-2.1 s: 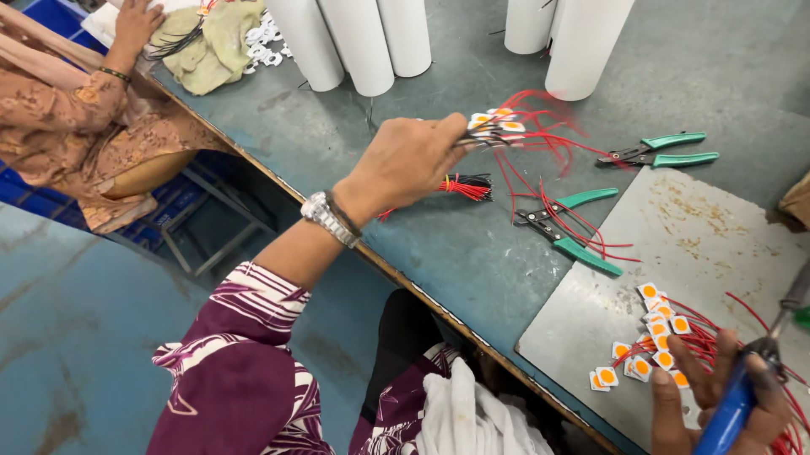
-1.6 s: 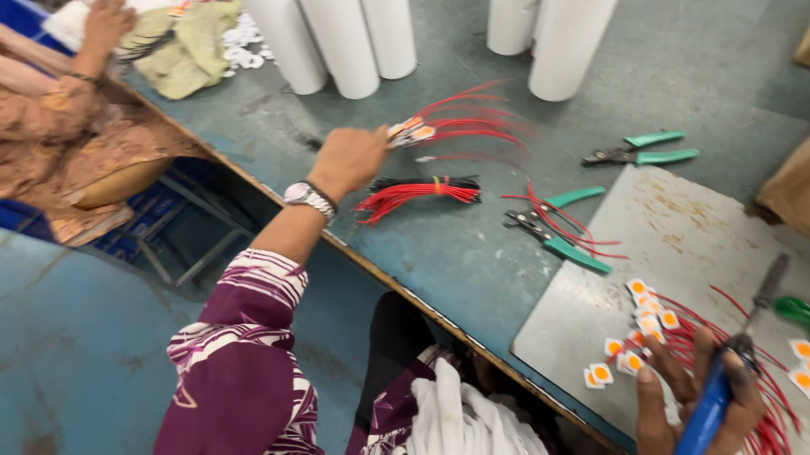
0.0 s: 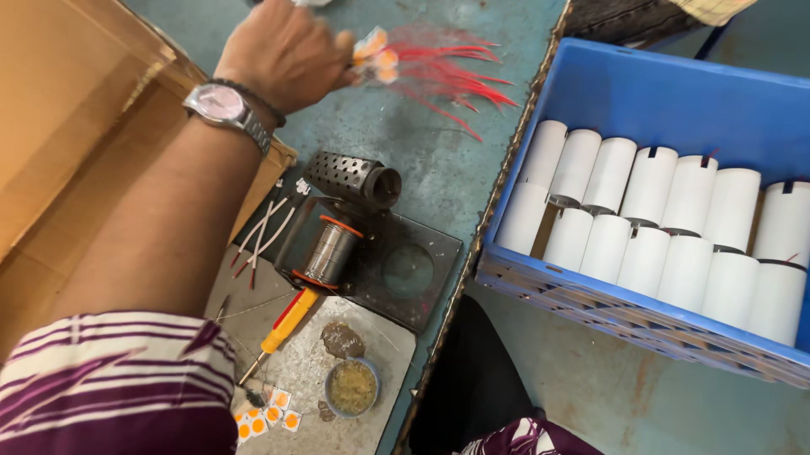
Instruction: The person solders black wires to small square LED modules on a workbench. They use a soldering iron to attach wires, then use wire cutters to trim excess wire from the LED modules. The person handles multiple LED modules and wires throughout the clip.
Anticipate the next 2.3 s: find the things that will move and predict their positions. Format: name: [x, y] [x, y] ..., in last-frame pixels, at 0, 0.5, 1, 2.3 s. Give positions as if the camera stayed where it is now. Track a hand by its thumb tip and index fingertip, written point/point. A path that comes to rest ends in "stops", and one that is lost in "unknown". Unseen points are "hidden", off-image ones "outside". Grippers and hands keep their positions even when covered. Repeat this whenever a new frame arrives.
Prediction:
bunch of LED modules with red and black wires: [395, 61] [366, 83] [366, 83] hidden

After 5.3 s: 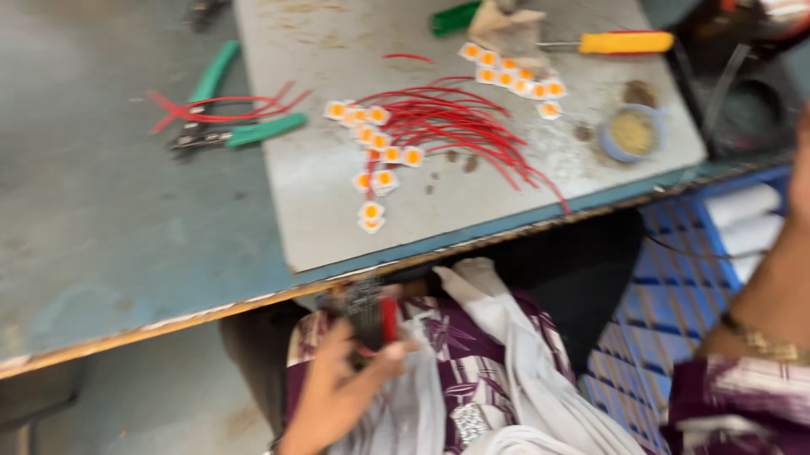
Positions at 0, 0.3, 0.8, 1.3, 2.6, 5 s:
banded bundle of red and black wires: [370, 321] [406, 305] [370, 285] [333, 269] [346, 301] [105, 154]
left hand: [395, 351]/[389, 306] [431, 342]/[429, 287] [394, 277]/[375, 231] [358, 237]/[339, 214] [338, 260]/[325, 250] [92, 172]/[67, 148]
right hand: outside/[807, 70] [640, 227]/[640, 209] [384, 259]/[378, 237] [325, 247]/[326, 205] [334, 247]/[327, 243] unknown

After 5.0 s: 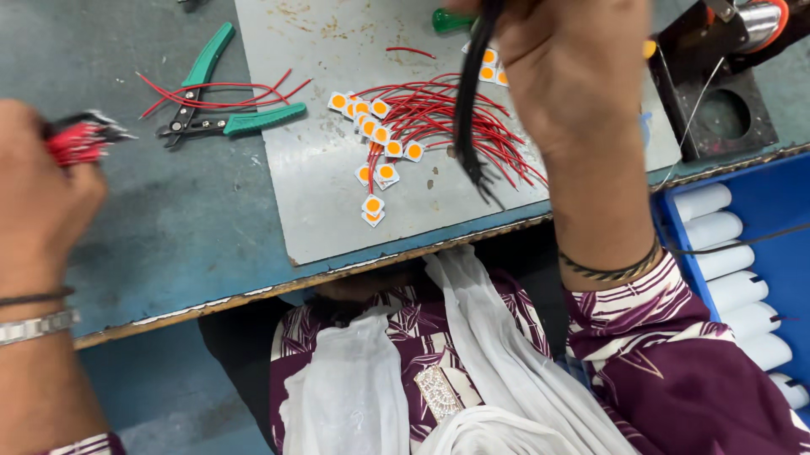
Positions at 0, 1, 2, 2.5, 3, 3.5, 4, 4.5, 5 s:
banded bundle of red and black wires: [73, 139] [175, 248] stops
small bunch of black wires: hidden [427, 247] [290, 353] [387, 319] [378, 306] [382, 300] [375, 305] [375, 314] [358, 298]
left hand: [58, 158]/[29, 132] [390, 313]/[429, 295] [315, 372]/[321, 361] [395, 334]/[405, 336] [373, 323]/[396, 318] [383, 315]/[404, 327] [374, 320]/[394, 331] [376, 329]/[393, 336] [344, 314]/[368, 325]

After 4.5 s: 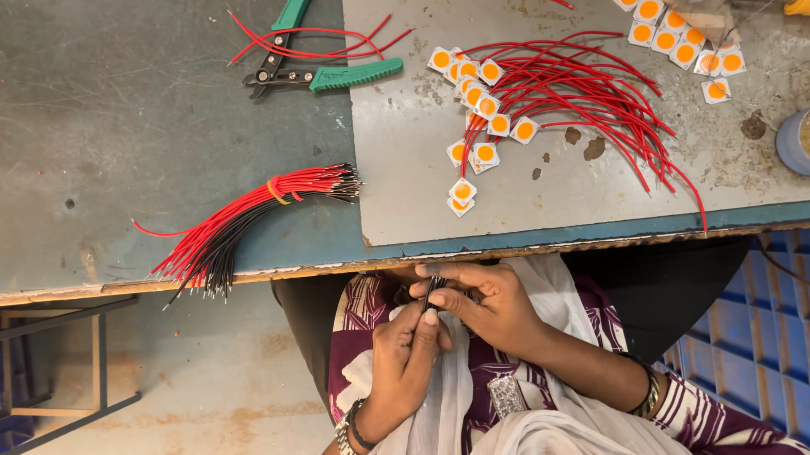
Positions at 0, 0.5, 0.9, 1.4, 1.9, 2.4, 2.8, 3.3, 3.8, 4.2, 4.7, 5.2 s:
small bunch of black wires: [432, 296] [418, 278] [326, 316] [322, 329] [336, 315] [420, 282] [412, 278] [417, 284] [427, 276] [426, 277] [439, 275] [418, 279]
green-handled wire cutters: [301, 61] [301, 61] [301, 61] [301, 61] [301, 61] [301, 61] [301, 61] [301, 61] [301, 61] [301, 61] [301, 61] outside
few loose red wires: [316, 43] [316, 43] [316, 43] [316, 43] [316, 43] [316, 43] [316, 43] [316, 43] [317, 39] outside outside outside
left hand: [431, 312]/[447, 321] [401, 291]/[424, 307] [255, 270]/[273, 277] [248, 283]/[258, 296] [311, 287]/[340, 303] [416, 294]/[427, 303] [414, 289]/[418, 294] [417, 293]/[415, 294] [428, 282]/[427, 284] [430, 282]/[431, 285] [439, 282]/[438, 285] [421, 287]/[421, 284]
right hand: [438, 297]/[422, 269] [432, 290]/[417, 239] [458, 259]/[431, 223] [447, 269]/[421, 239] [448, 271]/[424, 239] [434, 287]/[423, 239] [427, 280]/[423, 239] [396, 112]/outside [395, 46]/outside outside [416, 95]/outside [393, 16]/outside

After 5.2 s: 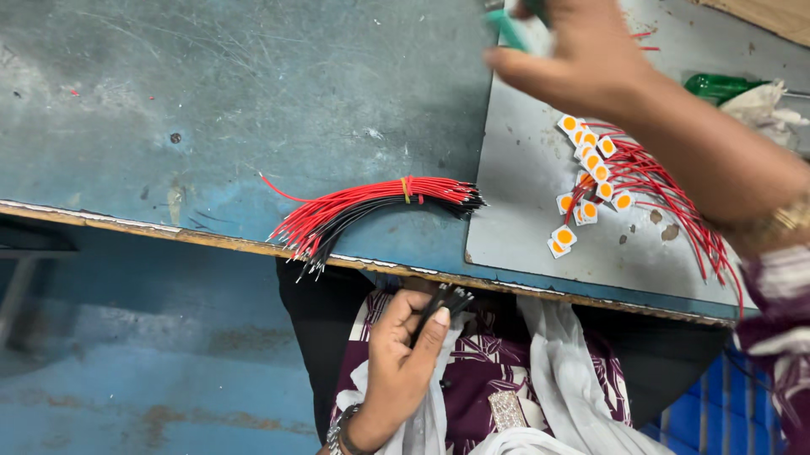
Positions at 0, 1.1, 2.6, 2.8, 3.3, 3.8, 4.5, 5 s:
small bunch of black wires: [443, 307] [436, 306] [439, 314] [430, 322] [427, 333] [426, 335] [416, 341] [407, 332]
green-handled wire cutters: [513, 23] [483, 347] [485, 352] [484, 352] [487, 352] [486, 356] [478, 361] [485, 349]
left hand: [445, 315]/[444, 313] [443, 312]/[439, 300] [447, 323]/[444, 309] [447, 321]/[445, 309] [448, 325]/[448, 310] [449, 326]/[449, 310] [435, 337]/[437, 320] [420, 332]/[422, 324]
right hand: [510, 72]/[522, 10] [508, 401]/[461, 337] [505, 402]/[464, 333] [504, 404]/[461, 334] [505, 407]/[460, 331] [500, 406]/[469, 324] [493, 409]/[451, 335] [505, 408]/[452, 329]

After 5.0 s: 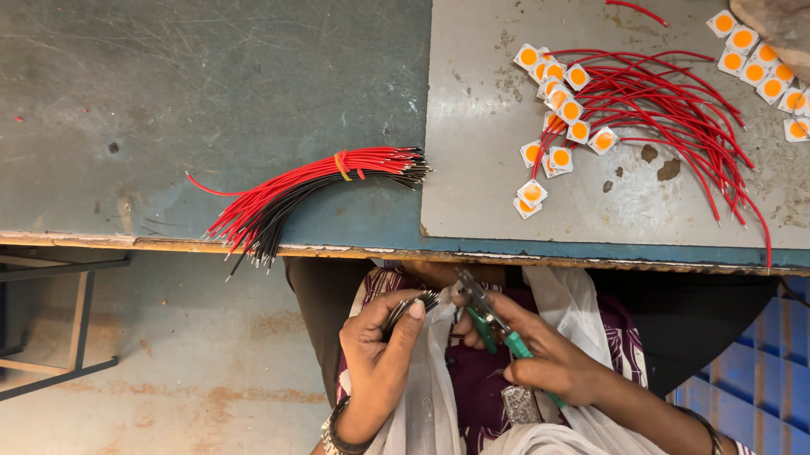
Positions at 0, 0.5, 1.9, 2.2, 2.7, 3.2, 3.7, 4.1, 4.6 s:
green-handled wire cutters: [490, 318] [486, 324] [487, 328] [481, 335] [478, 332] [481, 329] [482, 331] stops
left hand: [420, 307]/[423, 298] [418, 300]/[422, 298] [422, 306]/[423, 292] [426, 305]/[424, 285] [428, 306]/[425, 287] [428, 304]/[425, 287] [438, 308]/[436, 294] [441, 307]/[445, 295] [441, 310]/[444, 295]

